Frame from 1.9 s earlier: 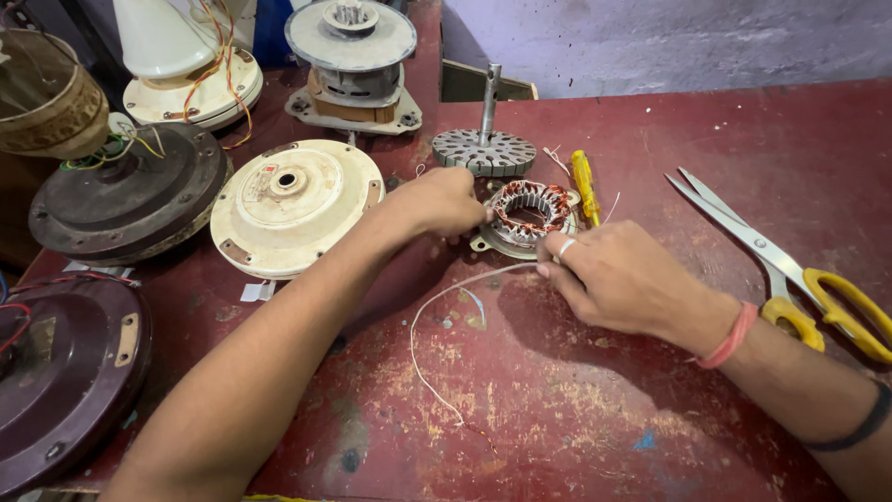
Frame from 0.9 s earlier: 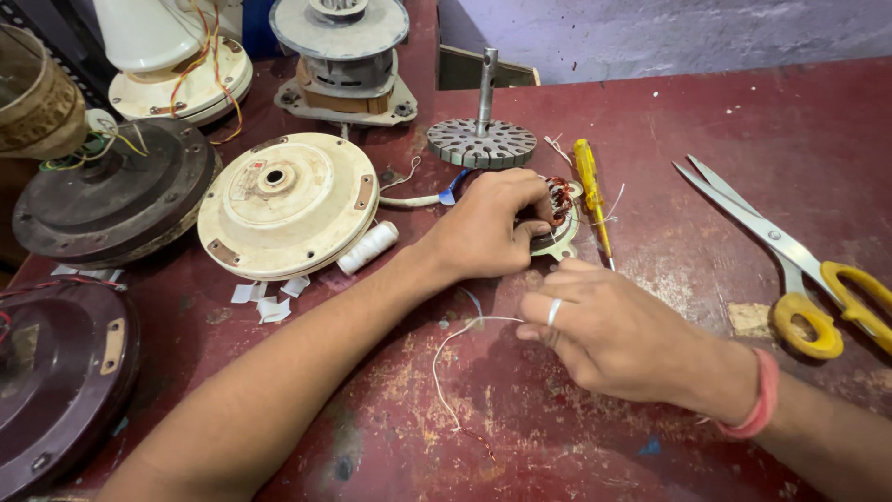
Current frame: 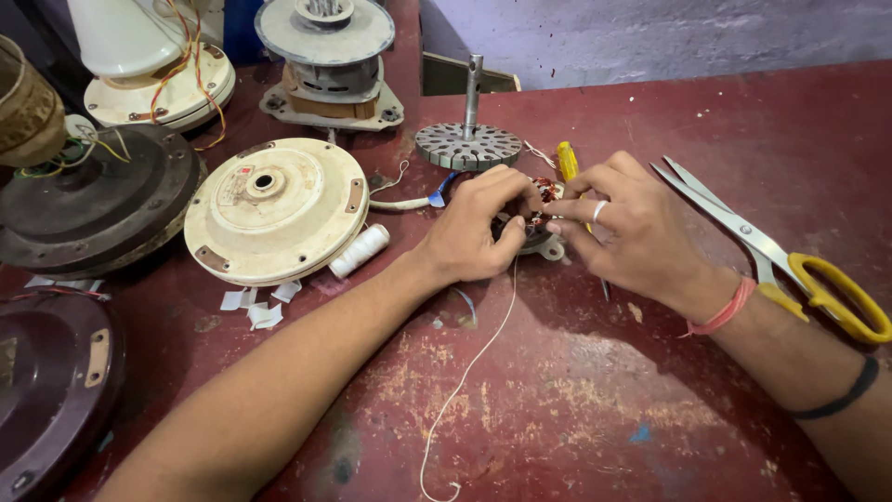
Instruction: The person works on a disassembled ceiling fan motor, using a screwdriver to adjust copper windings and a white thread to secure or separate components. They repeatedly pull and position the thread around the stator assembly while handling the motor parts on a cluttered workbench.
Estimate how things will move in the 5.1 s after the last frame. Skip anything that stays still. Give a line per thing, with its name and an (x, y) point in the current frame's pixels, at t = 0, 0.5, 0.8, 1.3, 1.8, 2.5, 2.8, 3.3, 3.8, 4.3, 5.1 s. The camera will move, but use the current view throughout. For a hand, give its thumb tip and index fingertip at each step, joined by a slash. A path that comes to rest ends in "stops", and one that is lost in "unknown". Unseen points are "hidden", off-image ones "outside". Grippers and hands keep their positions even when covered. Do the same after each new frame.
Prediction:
copper-wound stator in metal housing: (538, 218) (533, 217) (535, 210) (539, 198) (541, 214) (534, 212) (535, 212) (539, 216) (547, 217) stops
length of white thread: (467, 370) (473, 360) (471, 350) (485, 328) (464, 359) (453, 370) (455, 362) (450, 373) (474, 359) (483, 383) (649, 196)
left hand: (518, 222)/(529, 207) (516, 221)/(518, 213) (523, 220)/(523, 212) (544, 221)/(536, 210) (505, 190)/(523, 190) (511, 198)/(523, 199) (508, 200)/(522, 201) (515, 204)/(527, 205) (541, 235)/(538, 229) (535, 230)/(530, 225) (522, 250)/(545, 234)
right hand: (555, 231)/(549, 211) (573, 223)/(552, 216) (561, 226)/(550, 214) (565, 221)/(554, 206) (537, 268)/(520, 249) (523, 290)/(490, 273) (527, 283)/(496, 268) (527, 290)/(512, 280) (538, 342)/(552, 338) (564, 375)/(519, 354) (824, 95)/(824, 105)

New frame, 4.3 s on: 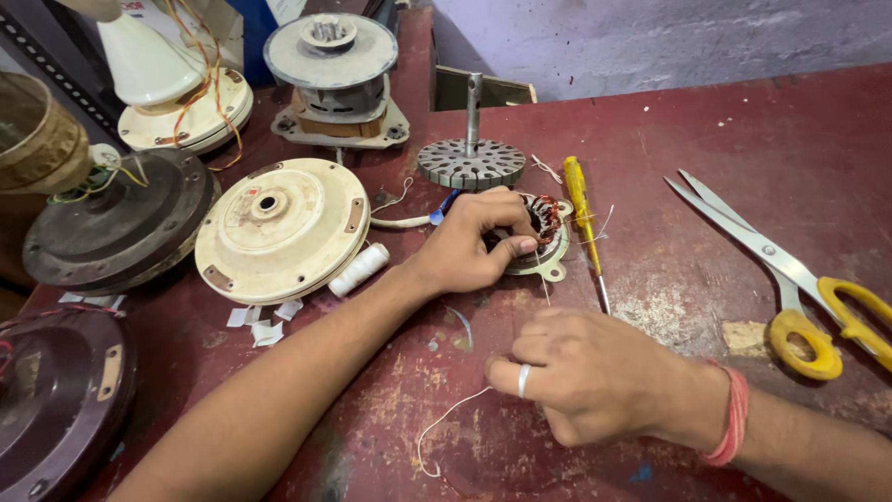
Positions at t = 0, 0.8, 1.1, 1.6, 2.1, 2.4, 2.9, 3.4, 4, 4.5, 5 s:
length of white thread: (467, 400) (654, 210) (676, 205) (597, 239) (566, 255) (562, 257) (551, 255) stops
left hand: (529, 244)/(524, 240) (517, 265)/(539, 249) (513, 266)/(539, 250) (512, 272)/(538, 256) (507, 233)/(527, 210) (510, 228)/(525, 213) (515, 233)/(528, 225) (520, 238)/(534, 228) (516, 240)/(526, 238) (514, 239)/(532, 231) (519, 236)/(533, 231)
right hand: (552, 396)/(504, 372) (843, 105)/(843, 116) (878, 103)/(888, 111) (625, 182)/(626, 190) (578, 263)/(571, 246) (578, 264)/(565, 251) (560, 256)/(556, 242) (555, 249)/(562, 238) (559, 252)/(553, 235) (557, 254)/(561, 241) (558, 257)/(565, 249)

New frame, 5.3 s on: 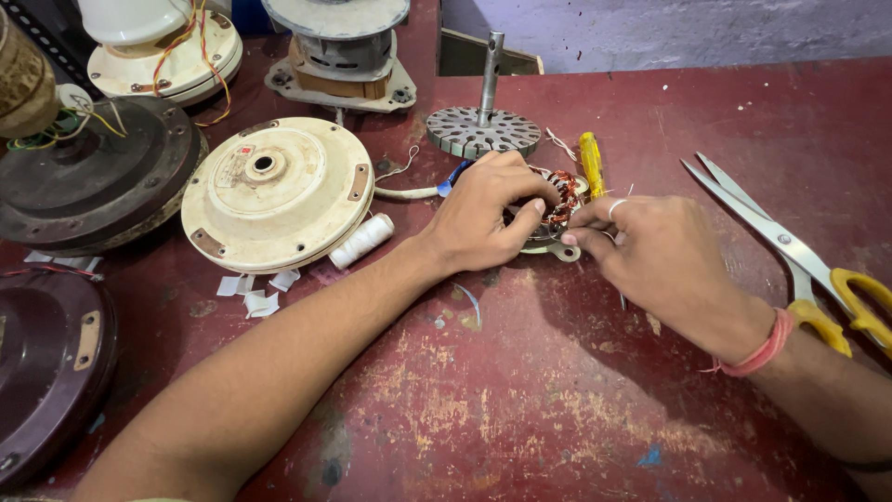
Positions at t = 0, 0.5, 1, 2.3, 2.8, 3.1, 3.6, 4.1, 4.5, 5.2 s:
length of white thread: (563, 230) (560, 228) (579, 234) (578, 205) (576, 205) (577, 207) (589, 200) stops
left hand: (536, 210)/(547, 204) (559, 200)/(569, 181) (529, 174)/(529, 149) (547, 193)/(552, 173) (585, 246)/(566, 218) (559, 194)/(544, 192) (584, 197)/(603, 174) (525, 240)/(576, 207) (539, 247)/(562, 238) (536, 256)/(548, 244)
right hand: (568, 238)/(576, 225) (571, 235)/(575, 227) (579, 265)/(602, 272) (598, 215)/(600, 229) (585, 212)/(608, 229) (593, 215)/(619, 234) (601, 232)/(609, 233) (609, 228)/(588, 206) (604, 222)/(593, 199) (610, 219)/(604, 204)

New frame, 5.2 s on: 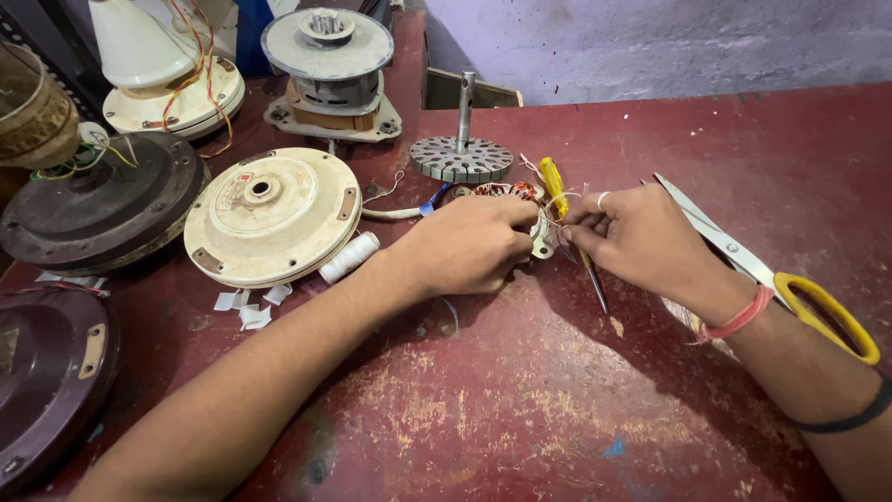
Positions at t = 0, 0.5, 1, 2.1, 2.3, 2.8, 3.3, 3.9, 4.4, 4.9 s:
copper-wound stator in metal housing: (519, 213) (515, 213) (501, 213) (508, 217) (505, 218) (519, 221) (502, 220) (500, 223) (510, 225) (516, 223)
length of white thread: (553, 216) (551, 228) (546, 242) (582, 271) (615, 254) (616, 246) (565, 242) (539, 227) (510, 254) (501, 274)
left hand: (505, 266)/(515, 255) (511, 271)/(514, 260) (514, 296)/(500, 284) (509, 218)/(513, 192) (492, 223)/(493, 178) (525, 237)/(532, 217) (487, 240)/(500, 222) (496, 239)/(510, 223) (491, 236)/(501, 226) (505, 229)/(511, 213)
right hand: (573, 232)/(568, 219) (572, 250)/(575, 238) (565, 252)/(572, 248) (659, 315)/(653, 337) (775, 318)/(800, 351) (816, 194)/(823, 221) (622, 261)/(620, 243) (571, 214)/(558, 244) (488, 291)/(505, 303) (494, 320)/(508, 315)

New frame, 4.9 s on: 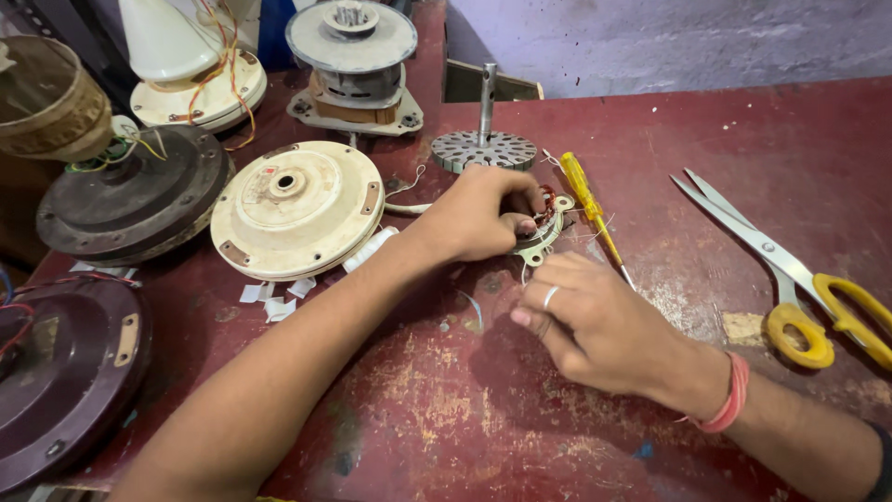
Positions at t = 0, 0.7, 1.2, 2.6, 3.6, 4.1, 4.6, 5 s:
length of white thread: (525, 272) (524, 274) (532, 258) (513, 302) (443, 336) (445, 338) (437, 331) (437, 336)
right hand: (519, 317)/(533, 313) (519, 322)/(527, 314) (511, 330)/(508, 324) (492, 450)/(496, 425) (556, 187)/(543, 174) (550, 221)/(548, 216) stops

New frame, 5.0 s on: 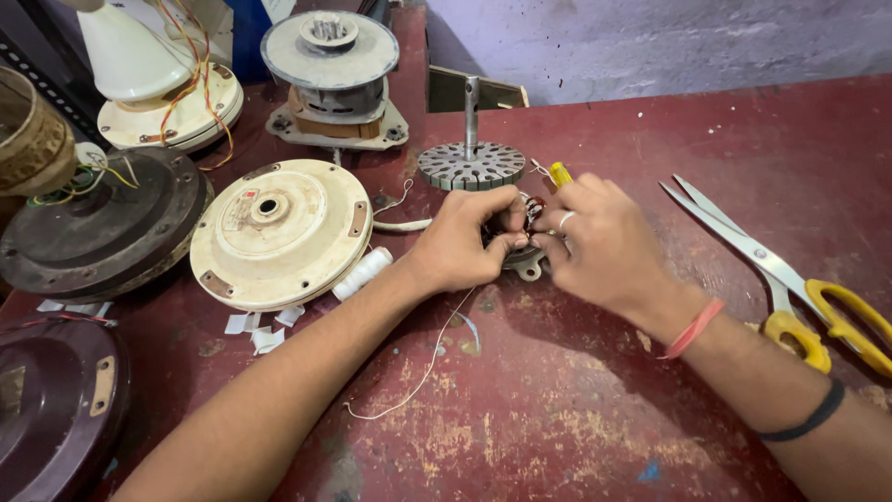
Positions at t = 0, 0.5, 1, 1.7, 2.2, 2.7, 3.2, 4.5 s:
right hand: (547, 242)/(544, 233) (555, 241)/(556, 231) (602, 222)/(609, 221) (561, 257)/(560, 239) (672, 199)/(675, 206) (587, 235)/(589, 225) (605, 208)/(606, 207) (554, 230)/(551, 211)

